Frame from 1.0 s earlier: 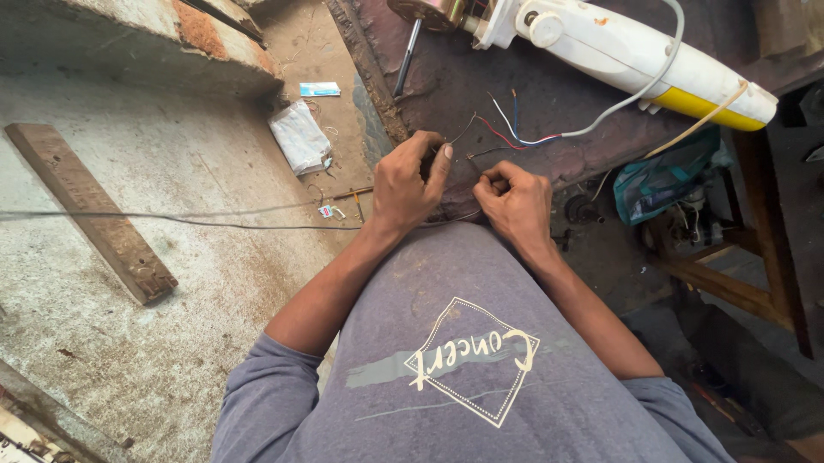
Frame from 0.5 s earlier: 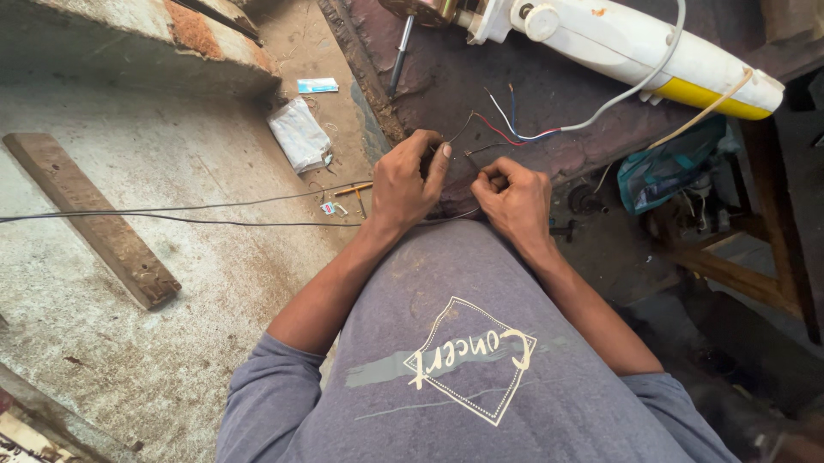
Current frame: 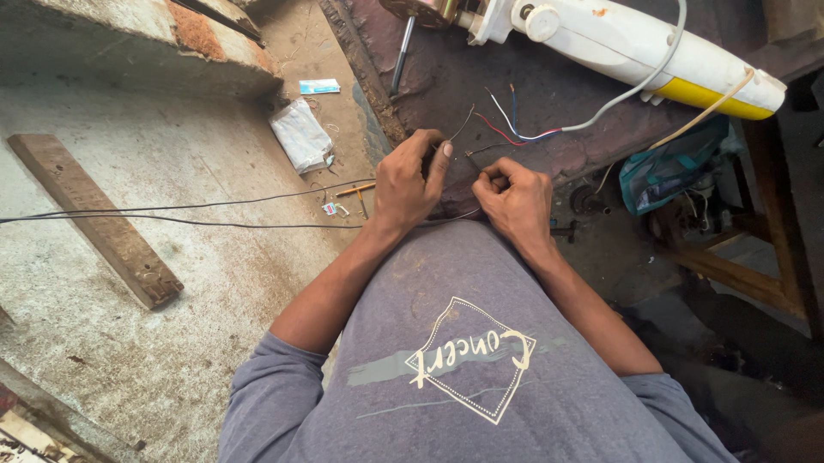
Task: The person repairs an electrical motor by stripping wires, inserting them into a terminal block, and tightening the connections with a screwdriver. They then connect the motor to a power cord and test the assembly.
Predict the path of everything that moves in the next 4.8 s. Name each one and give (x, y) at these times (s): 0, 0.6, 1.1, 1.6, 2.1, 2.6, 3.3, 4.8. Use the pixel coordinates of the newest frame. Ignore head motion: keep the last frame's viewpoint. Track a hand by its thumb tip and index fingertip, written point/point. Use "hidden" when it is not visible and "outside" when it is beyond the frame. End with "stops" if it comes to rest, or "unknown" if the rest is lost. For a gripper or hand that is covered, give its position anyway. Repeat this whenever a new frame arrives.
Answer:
black two-strand power wire: (193, 216) (216, 219) (176, 321) (120, 161) stops
grey cable with coloured wire ends: (624, 96) (624, 96) (624, 96) (604, 82) (601, 66) (555, 75) (557, 77) (564, 102)
left hand: (447, 145)/(440, 140) (426, 173)/(425, 169) (250, 211)/(245, 214) (363, 196)/(339, 175) (439, 183)/(432, 166) (455, 155)/(456, 146) (460, 165)/(460, 148) (458, 134)/(457, 105)
right hand: (482, 175)/(487, 174) (504, 186)/(506, 172) (498, 174)/(499, 179) (495, 148)/(501, 133) (486, 138)/(490, 129) (467, 165)/(469, 155) (462, 168)/(467, 157) (619, 158)/(619, 135)

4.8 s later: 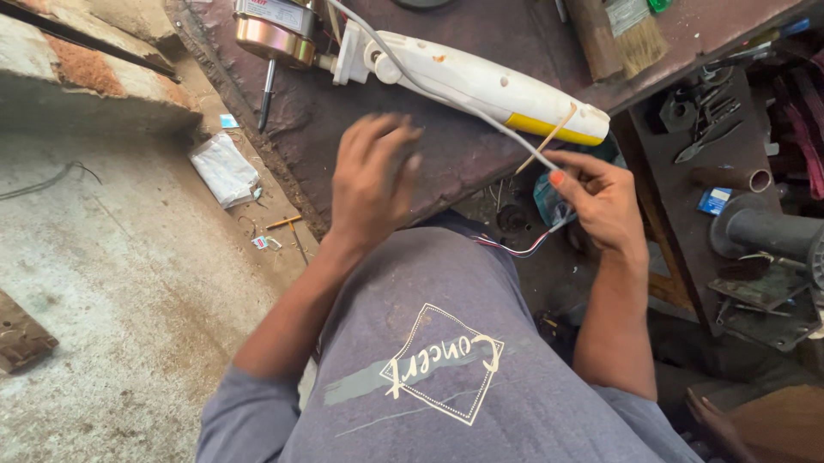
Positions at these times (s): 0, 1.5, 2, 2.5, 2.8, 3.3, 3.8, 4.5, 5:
white and yellow fan body with motor: (438, 72) (438, 72) (446, 76) (429, 102) (417, 116) (394, 132) (396, 151) (403, 152) (404, 143)
grey cable with coloured wire ends: (502, 129) (528, 140) (377, 120) stops
left hand: (412, 159)/(410, 132) (440, 185)/(444, 165) (312, 208)/(236, 167) (324, 48)/outside (316, 53)/(267, 10) (294, 68)/(232, 9) (287, 101)/(215, 53) (294, 98)/(209, 50) (405, 139)/(344, 131)
right hand: (551, 176)/(548, 157) (468, 204)/(471, 191) (503, 131)/(535, 69) (475, 161)/(487, 95) (457, 187)/(477, 123) (434, 205)/(451, 130) (450, 220)/(453, 143) (456, 221)/(459, 144) (492, 65)/(514, 25)

